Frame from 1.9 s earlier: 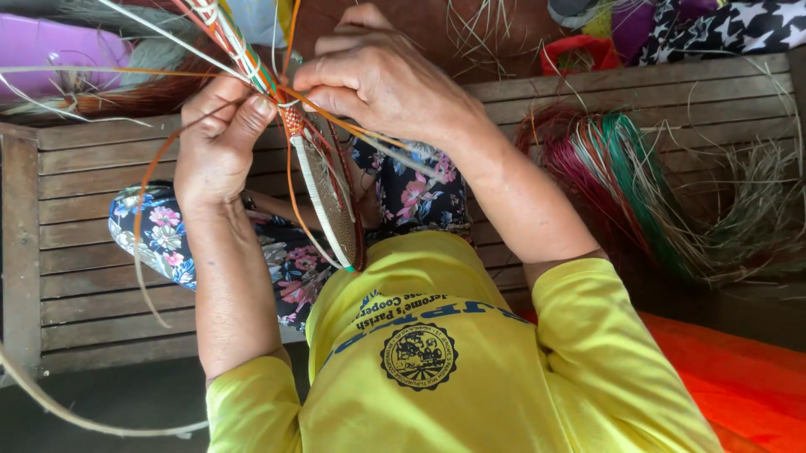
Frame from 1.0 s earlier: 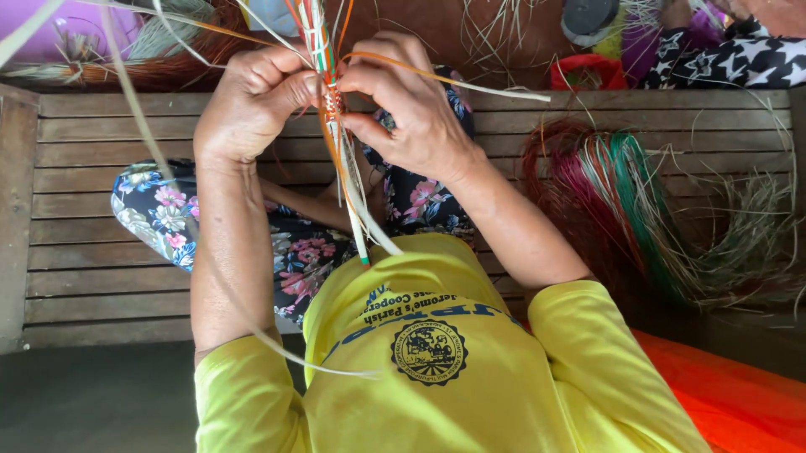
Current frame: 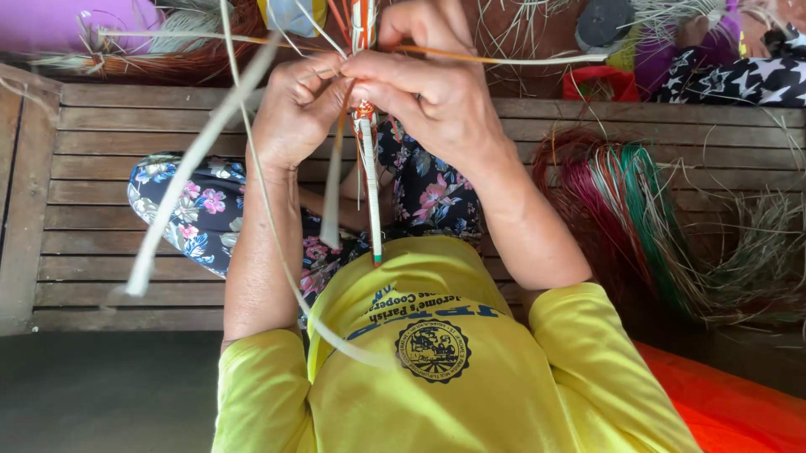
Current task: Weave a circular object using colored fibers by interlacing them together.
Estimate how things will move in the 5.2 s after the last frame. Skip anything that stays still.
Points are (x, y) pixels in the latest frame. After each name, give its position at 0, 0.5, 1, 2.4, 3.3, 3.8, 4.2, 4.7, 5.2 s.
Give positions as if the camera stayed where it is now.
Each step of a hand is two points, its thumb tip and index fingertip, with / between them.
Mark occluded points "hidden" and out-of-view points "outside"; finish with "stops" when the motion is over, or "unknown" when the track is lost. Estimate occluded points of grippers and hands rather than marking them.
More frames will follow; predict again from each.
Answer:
left hand: (358, 78)/(369, 79) (350, 78)/(366, 65) (352, 92)/(360, 71) (340, 92)/(358, 79) (335, 96)/(348, 82) (331, 90)/(333, 104) (333, 89)/(343, 85) (333, 97)/(334, 96) (316, 113)/(320, 84)
right hand: (361, 80)/(345, 59) (353, 111)/(347, 102) (353, 73)/(348, 62) (383, 107)/(380, 83) (337, 108)/(314, 101) (343, 83)/(350, 66) (344, 118)/(335, 118) (352, 115)/(327, 89) (346, 107)/(332, 73)

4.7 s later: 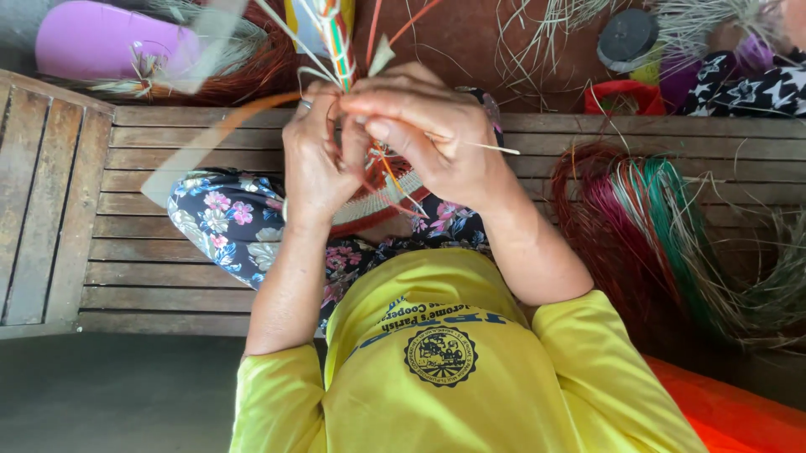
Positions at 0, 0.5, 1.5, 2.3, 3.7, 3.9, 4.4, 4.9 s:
left hand: (355, 111)/(355, 111) (339, 126)/(343, 100) (329, 130)/(331, 140) (357, 125)/(352, 138) (355, 122)/(351, 152) (355, 123)/(351, 148) (344, 121)/(354, 110) (348, 129)/(350, 115)
right hand: (371, 128)/(348, 105) (367, 121)/(354, 90) (370, 138)/(378, 112) (357, 155)/(349, 154) (370, 189)/(343, 201) (374, 149)/(354, 136) (340, 122)/(347, 109) (362, 170)/(345, 176)

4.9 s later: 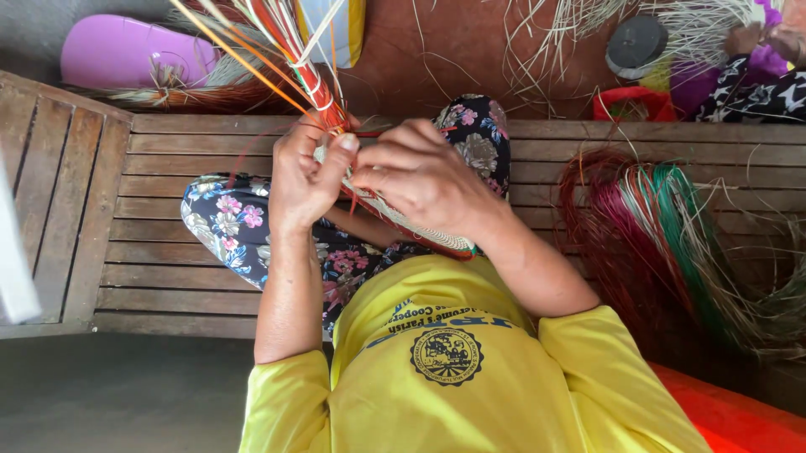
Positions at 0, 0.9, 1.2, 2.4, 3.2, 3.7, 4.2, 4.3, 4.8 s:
left hand: (354, 138)/(356, 124) (334, 130)/(330, 113) (309, 123)/(320, 105) (351, 145)/(367, 135) (367, 135)/(379, 133) (372, 131)/(381, 132) (384, 134)/(383, 136) (376, 137)/(376, 133) (323, 119)/(338, 112)
right hand: (366, 177)/(350, 183) (372, 139)/(362, 142) (385, 142)/(374, 148) (372, 121)/(370, 133) (371, 156)/(375, 160) (398, 165)/(384, 161) (387, 129)/(368, 115) (378, 135)/(355, 120) (354, 124)/(341, 76)

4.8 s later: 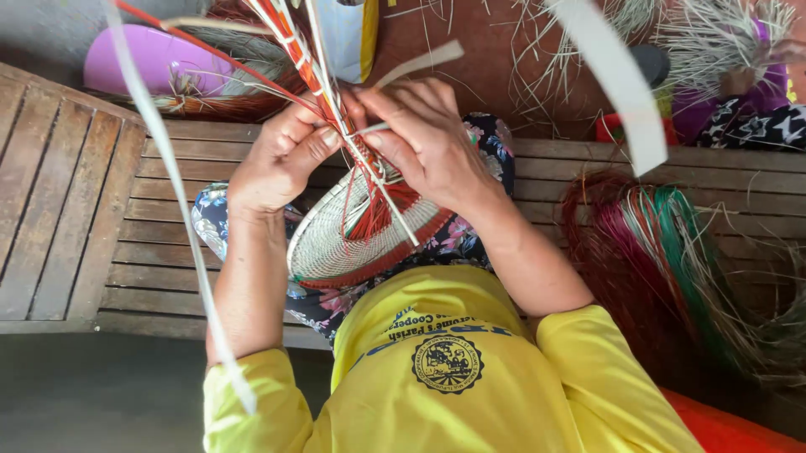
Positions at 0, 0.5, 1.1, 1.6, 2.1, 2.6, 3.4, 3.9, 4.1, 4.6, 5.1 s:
left hand: (340, 132)/(355, 126) (355, 139)/(362, 113) (357, 136)/(359, 98) (357, 135)/(365, 130) (363, 136)/(372, 114) (369, 136)/(376, 114) (370, 131)/(380, 119) (365, 134)/(375, 131) (362, 130)/(370, 134) (371, 126)/(379, 110) (344, 137)/(354, 116)
right hand: (370, 138)/(360, 92) (378, 129)/(371, 125) (387, 84)/(398, 83) (370, 137)/(373, 128) (392, 106)/(408, 104) (340, 110)/(344, 96) (387, 156)/(368, 151) (342, 106)/(344, 98) (361, 102)/(377, 87) (381, 171)/(363, 172) (376, 141)/(375, 123)

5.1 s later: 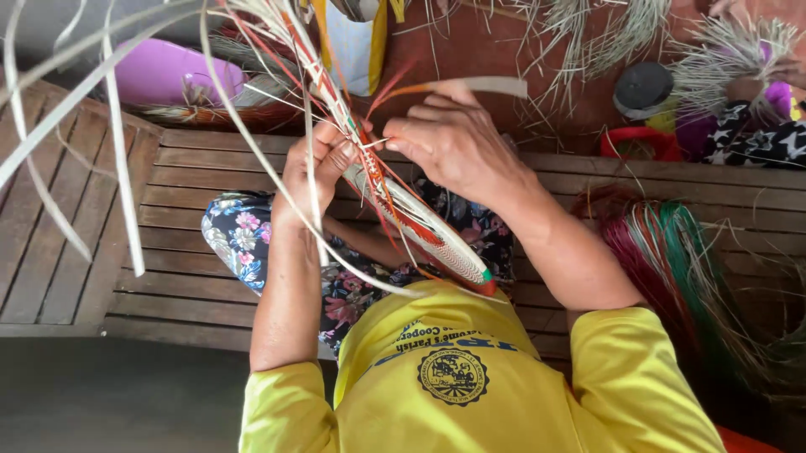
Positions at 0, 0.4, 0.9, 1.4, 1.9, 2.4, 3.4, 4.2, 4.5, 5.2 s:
left hand: (356, 148)/(365, 128) (356, 155)/(368, 142) (356, 150)/(366, 140) (359, 139)/(373, 134) (360, 141)/(366, 117) (354, 143)/(352, 153) (361, 141)/(371, 127) (360, 135)/(374, 121) (360, 144)/(368, 138) (344, 141)/(353, 106)
right hand: (387, 152)/(385, 135) (366, 109)/(365, 97) (348, 153)/(344, 131) (358, 181)/(360, 185) (380, 164)/(376, 164) (365, 113)/(347, 105) (386, 137)/(383, 96) (364, 159)/(360, 156) (349, 117)/(355, 121) (401, 136)/(383, 89)

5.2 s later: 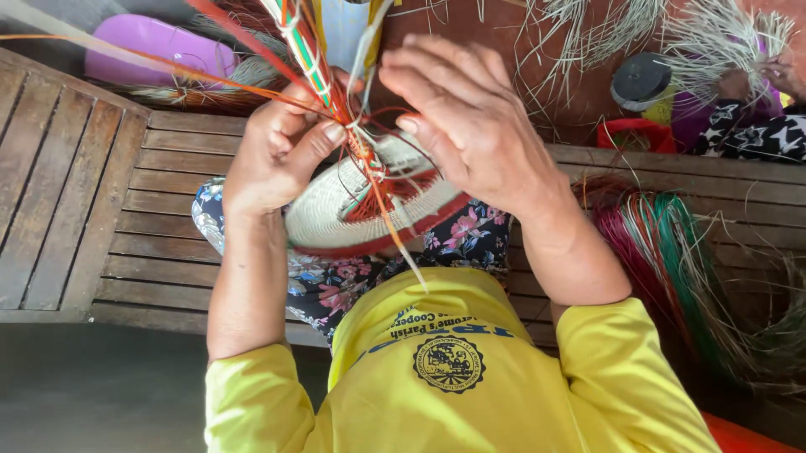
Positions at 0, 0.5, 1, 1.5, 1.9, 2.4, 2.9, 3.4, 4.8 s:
left hand: (344, 128)/(353, 91) (367, 161)/(386, 136) (368, 143)/(383, 134) (375, 141)/(386, 117) (374, 136)/(382, 120) (378, 135)/(384, 116) (356, 141)/(368, 121) (370, 136)/(379, 123) (379, 133)/(377, 139)
right hand: (404, 122)/(385, 73) (383, 104)/(397, 114) (386, 154)/(372, 140) (360, 131)/(388, 89) (374, 176)/(366, 172) (374, 130)/(374, 101) (386, 130)/(389, 124) (384, 122)/(380, 101) (387, 122)/(360, 114)

